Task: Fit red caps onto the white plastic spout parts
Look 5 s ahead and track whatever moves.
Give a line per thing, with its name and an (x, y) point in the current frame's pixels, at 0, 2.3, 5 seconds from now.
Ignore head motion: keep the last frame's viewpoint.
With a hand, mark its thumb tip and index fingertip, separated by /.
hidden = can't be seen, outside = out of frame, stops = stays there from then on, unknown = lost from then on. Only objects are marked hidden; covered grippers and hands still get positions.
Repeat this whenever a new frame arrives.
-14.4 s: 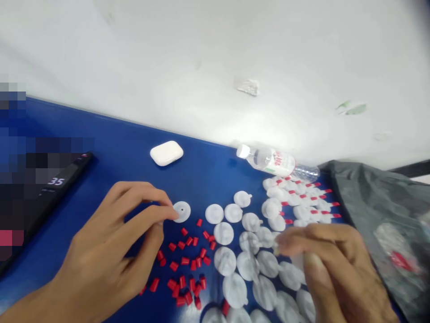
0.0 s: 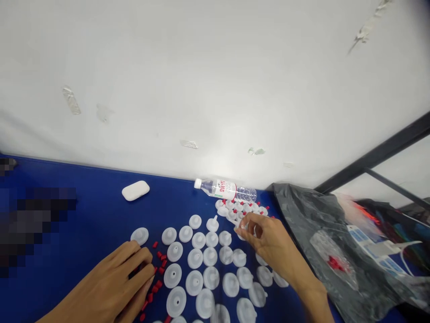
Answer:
left hand: (145, 271)/(153, 293) (142, 279)/(155, 290) (124, 287)/(127, 315)
right hand: (240, 227)/(241, 235) (257, 237)/(254, 238) (268, 282)/(269, 260)

